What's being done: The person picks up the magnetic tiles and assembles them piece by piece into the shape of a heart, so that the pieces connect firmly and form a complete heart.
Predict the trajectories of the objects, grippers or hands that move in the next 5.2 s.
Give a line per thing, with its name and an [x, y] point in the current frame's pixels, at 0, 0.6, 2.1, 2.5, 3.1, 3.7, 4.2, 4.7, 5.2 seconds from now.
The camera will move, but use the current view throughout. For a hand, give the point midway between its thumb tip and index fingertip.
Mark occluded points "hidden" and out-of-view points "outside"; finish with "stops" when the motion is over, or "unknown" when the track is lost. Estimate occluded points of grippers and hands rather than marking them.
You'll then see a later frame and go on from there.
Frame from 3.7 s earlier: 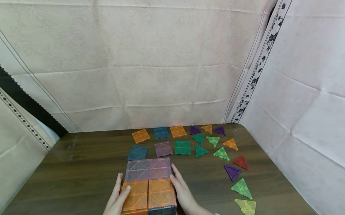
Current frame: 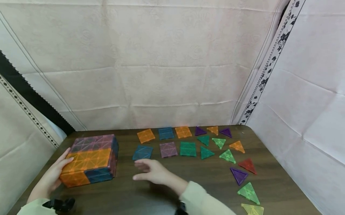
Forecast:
yellow triangle tile: [253, 210] hidden [252, 210] [233, 199] [188, 174] [175, 175] [173, 178] [172, 178] [169, 177]
right hand: [134, 170] [212, 187] [249, 211] [227, 198] [186, 173] [174, 175] [173, 178] [196, 179] [235, 180]

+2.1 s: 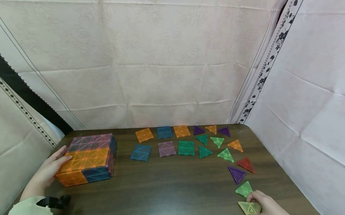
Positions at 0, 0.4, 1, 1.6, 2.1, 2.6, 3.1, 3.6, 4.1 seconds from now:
yellow triangle tile: [249, 208] [230, 198] [185, 173] [173, 174] [171, 178] [170, 177] [167, 176] stops
right hand: [247, 210] [225, 197] [184, 173] [172, 174] [170, 177] [194, 178] [233, 179] [244, 187] [243, 188]

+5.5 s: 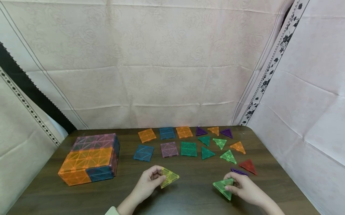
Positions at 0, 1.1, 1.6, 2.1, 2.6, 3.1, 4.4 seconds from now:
yellow triangle tile: [168, 177] [172, 189] [171, 193] [169, 192] [167, 190] stops
light green triangle tile: [225, 188] [182, 182] [180, 184] [179, 182] [177, 179] stops
left hand: [166, 175] [172, 185] [174, 186] [171, 185] [169, 183] stops
right hand: [222, 185] [183, 179] [179, 182] [188, 179] [219, 175] [235, 176] [233, 178]

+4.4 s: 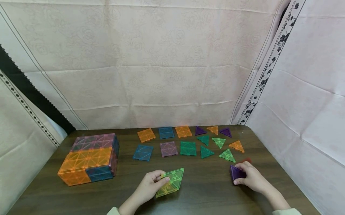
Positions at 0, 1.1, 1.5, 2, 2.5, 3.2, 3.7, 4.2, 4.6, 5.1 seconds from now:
yellow triangle tile: [165, 189] [166, 187] [167, 188] [164, 177] [163, 174] stops
light green triangle tile: [176, 177] [176, 176] [177, 178] [174, 173] [171, 170] stops
purple triangle tile: [237, 173] [192, 180] [187, 181] [182, 175] [179, 172] [181, 171] stops
left hand: [168, 180] [169, 179] [170, 181] [168, 174] [166, 171] stops
right hand: [232, 176] [193, 178] [187, 179] [182, 173] [179, 170] [204, 159] [240, 159] [246, 162] stops

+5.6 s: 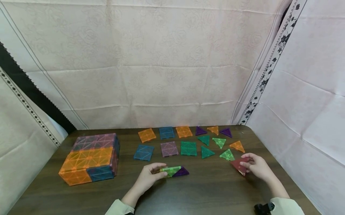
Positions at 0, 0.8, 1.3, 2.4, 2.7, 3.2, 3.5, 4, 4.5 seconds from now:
red triangle tile: [240, 166] [199, 169] [186, 179] [182, 180] [181, 179] [179, 178] stops
left hand: [166, 168] [172, 167] [182, 178] [180, 178] [179, 178] [177, 178] stops
right hand: [239, 161] [199, 166] [188, 176] [198, 158] [204, 149] [203, 149] [202, 151] [202, 151] [207, 151]

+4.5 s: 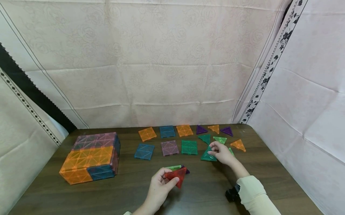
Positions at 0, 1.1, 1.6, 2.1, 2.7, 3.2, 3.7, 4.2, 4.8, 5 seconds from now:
red triangle tile: [177, 176] [178, 177] [175, 183] stops
teal triangle tile: [209, 155] [190, 180] [187, 186] stops
light green triangle tile: [231, 152] [231, 152] [231, 152] [231, 152] [231, 152] [231, 152] [228, 154] [230, 157] [222, 162] [213, 164]
left hand: [176, 176] [177, 177] [181, 181] [182, 186] stops
right hand: [208, 150] [188, 174] [185, 180] [185, 181] [214, 155] [223, 149] [224, 152] [224, 156] [216, 158] [207, 160]

